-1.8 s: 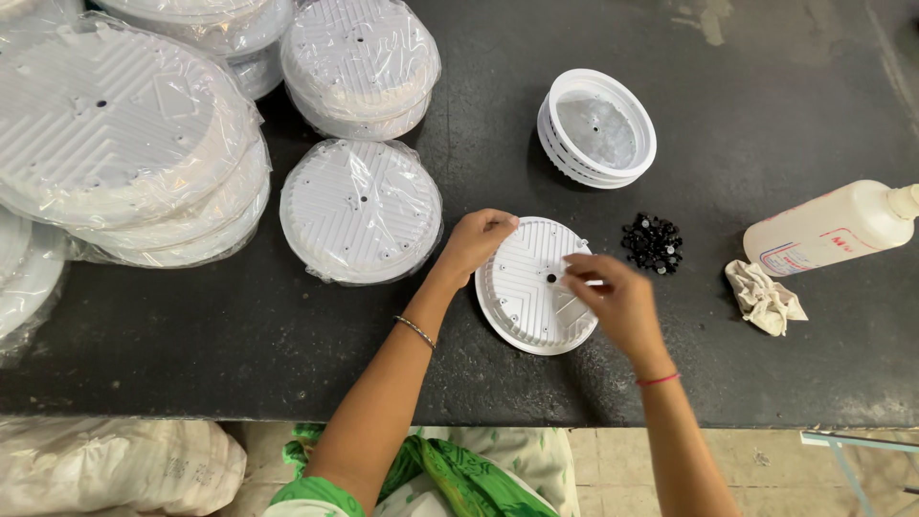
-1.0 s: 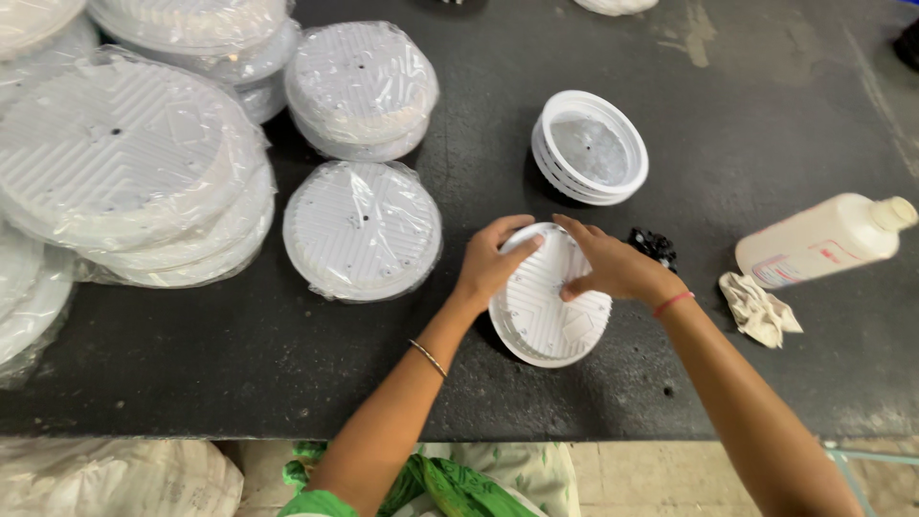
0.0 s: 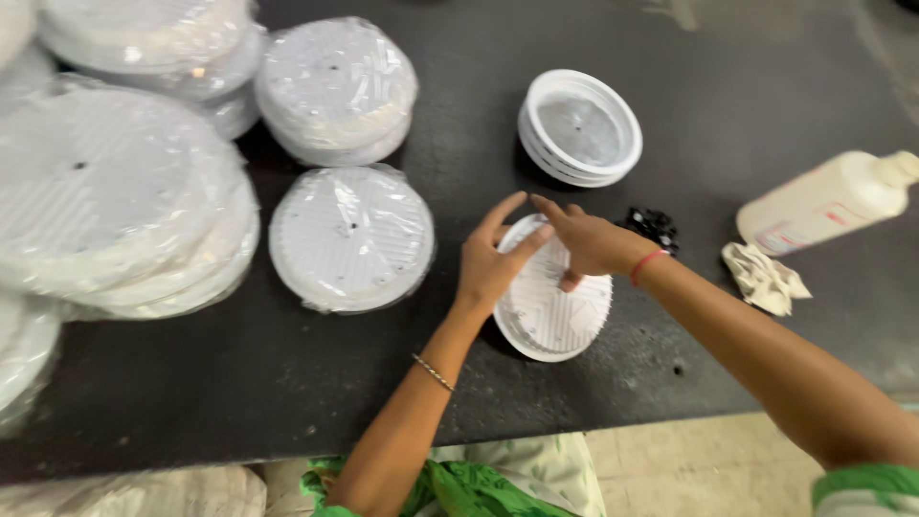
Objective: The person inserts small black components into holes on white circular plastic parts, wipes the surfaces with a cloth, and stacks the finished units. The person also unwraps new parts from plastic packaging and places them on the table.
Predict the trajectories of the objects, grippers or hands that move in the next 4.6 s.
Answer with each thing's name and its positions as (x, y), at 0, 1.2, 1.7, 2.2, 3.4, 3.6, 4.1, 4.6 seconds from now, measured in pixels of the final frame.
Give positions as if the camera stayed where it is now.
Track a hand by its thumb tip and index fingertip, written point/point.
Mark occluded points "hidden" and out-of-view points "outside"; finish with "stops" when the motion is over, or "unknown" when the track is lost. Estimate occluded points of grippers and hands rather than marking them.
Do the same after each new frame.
white round plastic housing: (553, 289) (553, 290) (589, 245) (551, 259) (550, 260) (545, 261) (544, 262) (542, 251)
left hand: (548, 235)/(524, 197) (529, 240)/(505, 202) (515, 209)/(511, 173) (462, 190)/(522, 183) (465, 190)/(520, 185) (497, 200)/(519, 190) (488, 203)/(514, 190) (478, 197)/(508, 184)
right hand: (571, 291)/(538, 197) (641, 286)/(624, 274) (715, 263)/(650, 247) (697, 257)/(627, 217) (681, 254)/(617, 222) (682, 256)/(617, 221) (671, 256)/(622, 230) (559, 331)/(568, 293)

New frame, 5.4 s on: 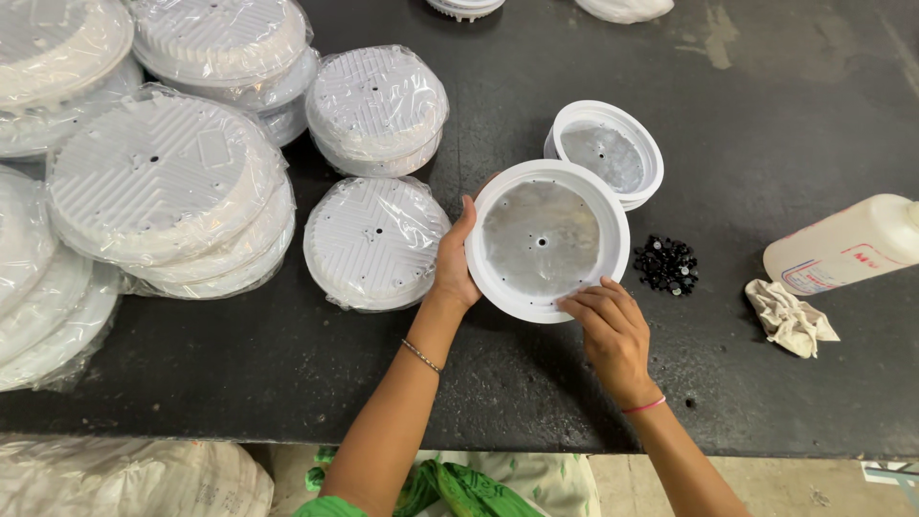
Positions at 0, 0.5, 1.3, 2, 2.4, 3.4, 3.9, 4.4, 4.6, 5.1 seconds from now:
white round plastic housing: (546, 241) (548, 259) (539, 289) (548, 301) stops
crumpled off-white cloth: (790, 317) (790, 317) (773, 286) (903, 199) outside outside (594, 248) (597, 342) (601, 333) (605, 321)
white plastic bottle: (844, 244) (844, 244) (844, 244) (836, 251) (902, 235) (853, 280) (871, 275) stops
left hand: (466, 197)/(501, 181) (470, 200)/(508, 199) (510, 243)/(510, 235) (525, 237)/(515, 256) (519, 234)/(510, 257) (529, 246)/(524, 247) (535, 258)/(526, 246) stops
right hand: (582, 311)/(565, 297) (585, 318)/(573, 308) (789, 308)/(790, 287) (911, 209)/outside outside outside (608, 267)/(597, 248) (616, 363)/(601, 346) (621, 357)/(605, 337) (634, 344)/(609, 322)

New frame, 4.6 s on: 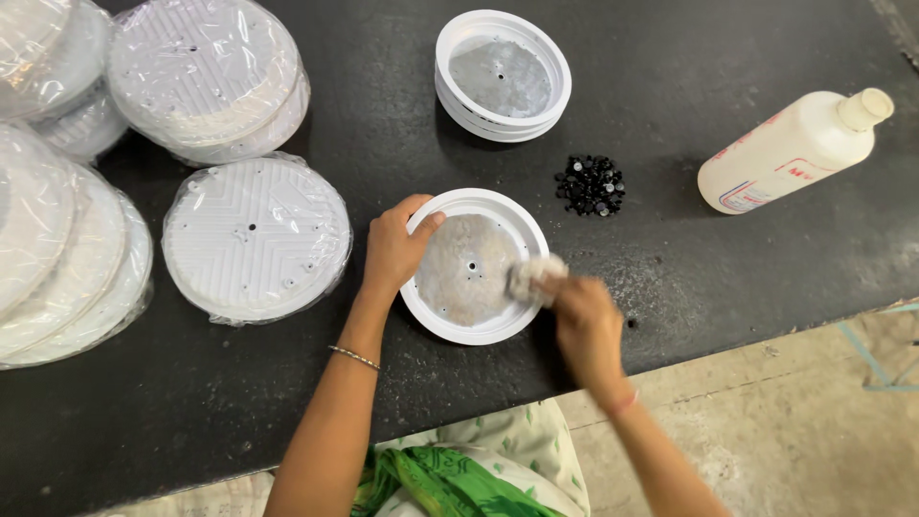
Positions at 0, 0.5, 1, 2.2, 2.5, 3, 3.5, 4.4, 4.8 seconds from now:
white round plastic housing: (474, 267) (474, 266) (474, 265) (466, 248) (469, 260) stops
crumpled off-white cloth: (534, 279) (535, 266) (494, 198) (573, 304) (574, 255) (524, 291) (514, 307) (507, 314) (606, 308)
left hand: (443, 212)/(436, 200) (443, 212)/(433, 199) (441, 214)/(433, 203) (427, 198)/(419, 203) (439, 211)/(413, 214) (431, 205)/(423, 196) (432, 206)/(423, 198) (430, 206)/(421, 198) (389, 184)/(422, 199)
right hand: (559, 298)/(538, 283) (568, 283)/(537, 267) (523, 212)/(505, 205) (591, 318)/(582, 290) (593, 268)/(591, 247) (534, 317)/(532, 303) (524, 329)/(520, 318) (521, 340)/(513, 324) (621, 317)/(621, 294)

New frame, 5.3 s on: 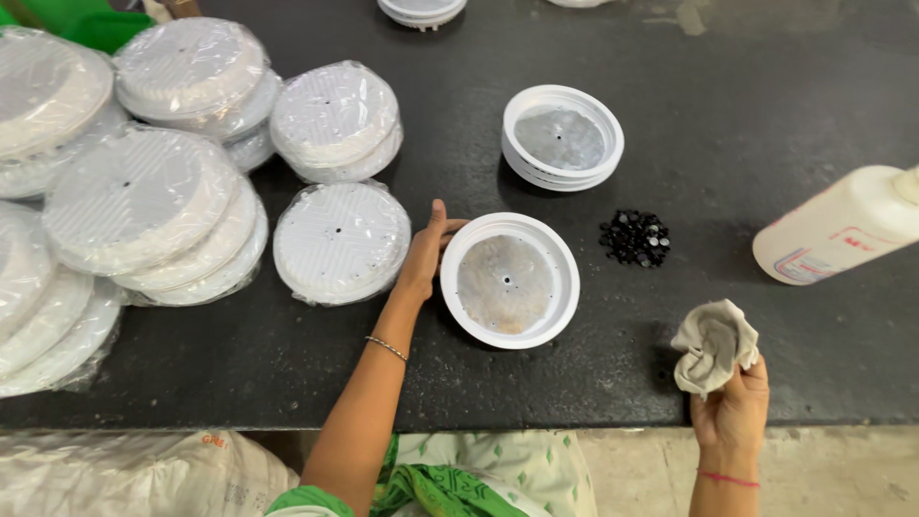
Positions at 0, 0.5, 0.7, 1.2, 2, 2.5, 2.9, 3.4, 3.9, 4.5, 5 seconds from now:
white round plastic housing: (510, 280) (519, 278) (525, 286) (531, 290) (576, 116) (571, 116) (569, 112) (552, 68) (517, 47) stops
stack of white round housings: (561, 138) (561, 138) (561, 138) (561, 138) (561, 138) (561, 138) (566, 141) (554, 94) (518, 64) stops
crumpled off-white cloth: (714, 346) (663, 333) (625, 288) (594, 207) (663, 314) (661, 313) (657, 312) (657, 310) (668, 310) (685, 311) (745, 283)
pair of white ribbed round housings: (342, 243) (342, 243) (342, 243) (342, 243) (342, 243) (342, 243) (342, 243) (342, 243) (342, 243) (365, 244) (414, 287)
clear plastic bag: (342, 243) (342, 243) (342, 243) (342, 243) (342, 243) (342, 243) (342, 243) (342, 243) (342, 243) (368, 243) (417, 286)
left hand: (436, 203)/(472, 224) (489, 270)/(482, 220) (492, 282)/(497, 225) (500, 291)/(517, 235) (539, 115)/(517, 78) (530, 113)/(511, 87) (578, 198)/(582, 148) (559, 142)/(585, 125) (555, 223)/(570, 204) (362, 208)/(330, 190) (419, 249)/(390, 218)
right hand: (719, 352)/(730, 337) (684, 334)/(685, 323) (642, 293)/(646, 280) (593, 245)/(596, 225) (671, 319)/(675, 310) (669, 318)/(673, 308) (668, 319)/(676, 308) (671, 316)/(681, 308) (686, 308)/(683, 298) (713, 319)/(720, 313) (641, 280)/(646, 268)

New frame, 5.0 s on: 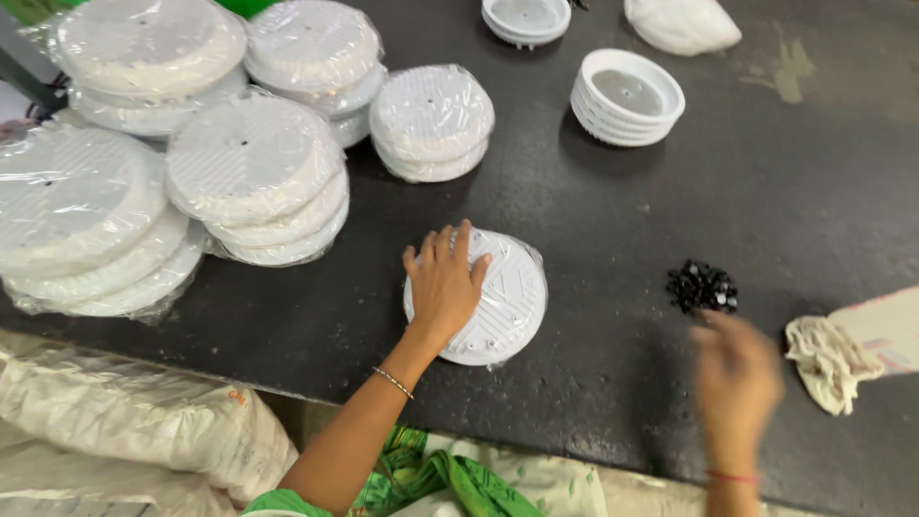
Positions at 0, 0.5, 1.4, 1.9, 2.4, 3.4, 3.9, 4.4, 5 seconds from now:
pair of white ribbed round housings: (475, 296) (486, 290) (508, 303) (467, 345) (488, 319) (507, 313) (499, 323) (504, 324) (509, 344)
clear plastic bag: (478, 296) (489, 287) (509, 301) (467, 349) (487, 320) (507, 315) (499, 326) (507, 325) (509, 345)
left hand: (486, 260)/(464, 225) (478, 264)/(442, 221) (511, 300)/(510, 288) (416, 279)/(452, 262) (462, 295)/(467, 244) (491, 294)/(492, 292) (511, 313)/(510, 284) (472, 297)/(471, 292) (537, 348)/(518, 323)
right hand: (705, 337)/(712, 327) (555, 311)/(533, 276) (541, 308)/(539, 299) (544, 320)/(530, 305) (542, 336)/(527, 264) (550, 321)/(549, 317) (529, 319)/(530, 281) (577, 314)/(569, 308) (543, 343)/(547, 307)

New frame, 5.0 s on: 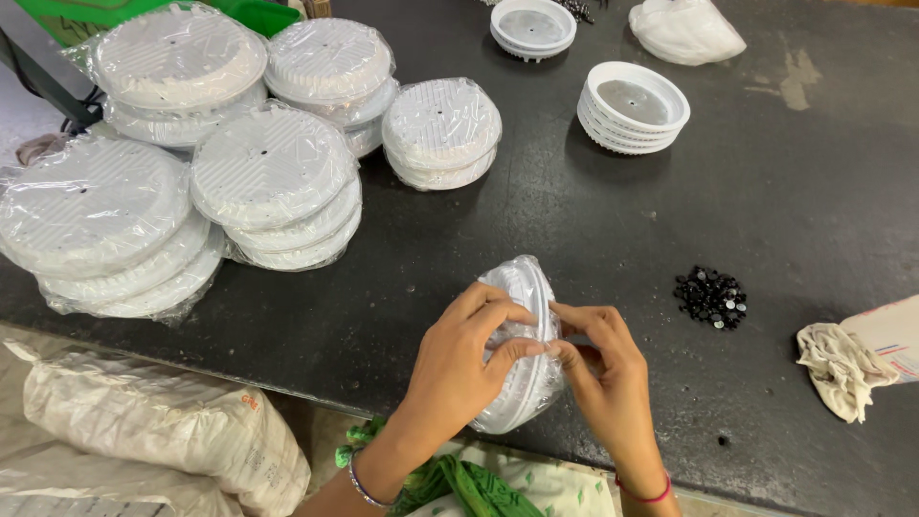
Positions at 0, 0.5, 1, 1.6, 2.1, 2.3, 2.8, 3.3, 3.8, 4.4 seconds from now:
pair of white ribbed round housings: (515, 345) (520, 359) (507, 357) (503, 338) (518, 318) (525, 320) (526, 321) (563, 310) (601, 282) (607, 284)
clear plastic bag: (515, 345) (520, 359) (520, 356) (520, 331) (530, 317) (550, 328) (547, 331) (467, 307) (467, 298) (653, 409)
left hand: (543, 348)/(525, 324) (545, 375)/(540, 345) (465, 316)/(476, 302) (482, 255)/(493, 245) (593, 264)/(595, 261) (628, 288)/(626, 279) (492, 250)/(482, 268) (417, 224)/(420, 225) (446, 304)/(442, 290) (638, 437)/(667, 398)
right hand: (550, 345)/(553, 309) (566, 348)/(571, 348) (589, 346)/(581, 346) (609, 323)/(608, 320) (570, 350)/(598, 288) (591, 394)/(625, 322) (596, 332)/(592, 328) (630, 335)/(623, 335) (656, 324)/(652, 322) (662, 452)/(675, 412)

